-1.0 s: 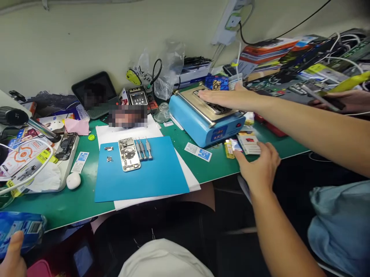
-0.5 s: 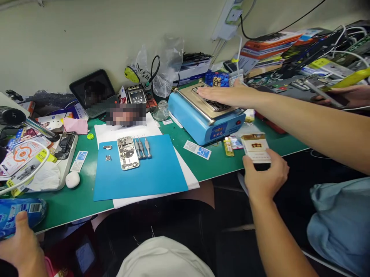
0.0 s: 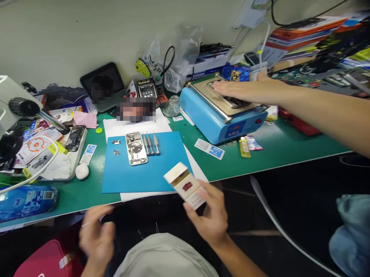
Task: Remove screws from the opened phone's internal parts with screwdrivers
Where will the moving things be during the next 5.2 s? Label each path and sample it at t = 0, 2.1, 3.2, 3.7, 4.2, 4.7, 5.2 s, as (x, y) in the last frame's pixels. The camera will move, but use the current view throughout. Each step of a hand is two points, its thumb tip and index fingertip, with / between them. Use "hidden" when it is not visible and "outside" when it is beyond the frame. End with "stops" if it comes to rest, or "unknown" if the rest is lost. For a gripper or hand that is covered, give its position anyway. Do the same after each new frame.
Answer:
white cigarette pack with red emblem: (186, 187) (165, 225) (208, 158) stops
yellow lighter: (245, 147) (245, 147) (247, 144) (232, 158) (215, 173) (146, 238) (147, 222)
left hand: (126, 218)/(126, 199) (165, 232)/(169, 229) (146, 210)/(152, 206) (132, 202)/(138, 202) (126, 201)/(136, 200) (95, 202)/(166, 230) (117, 201)/(173, 218)
right hand: (186, 199)/(196, 190) (177, 217)/(155, 197) (237, 145)/(247, 139) unknown

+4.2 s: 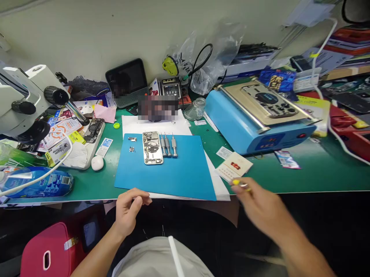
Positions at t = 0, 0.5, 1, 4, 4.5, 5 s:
white cigarette: (176, 257) (176, 257) (176, 257) (176, 257) (176, 257) (131, 180)
yellow lighter: (240, 184) (172, 239) (170, 223) (252, 157) stops
left hand: (141, 197)/(150, 197) (125, 193)/(195, 235) (151, 196)/(220, 225) unknown
right hand: (232, 183)/(232, 187) (148, 236)/(151, 237) (149, 217)/(139, 219) (228, 177)/(225, 166) (223, 180)/(220, 167) (173, 147)/(169, 142)

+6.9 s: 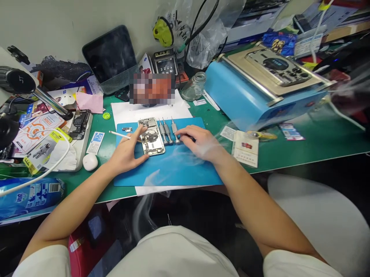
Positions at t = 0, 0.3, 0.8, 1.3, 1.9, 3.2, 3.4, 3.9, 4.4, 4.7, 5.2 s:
gray precision screwdriver: (175, 130) (175, 130) (174, 129) (200, 132) (190, 125) (188, 133) (185, 138) (179, 142) (153, 141) (149, 141) (147, 142)
right hand: (182, 136)/(174, 137) (179, 142)/(172, 140) (176, 141)/(172, 141) (211, 126)/(200, 124) (188, 131)/(188, 114) (188, 135)/(180, 128) (187, 136)/(186, 130) (179, 146)/(177, 127) (154, 148)/(151, 133) (152, 149)/(147, 134) (151, 150)/(146, 133)

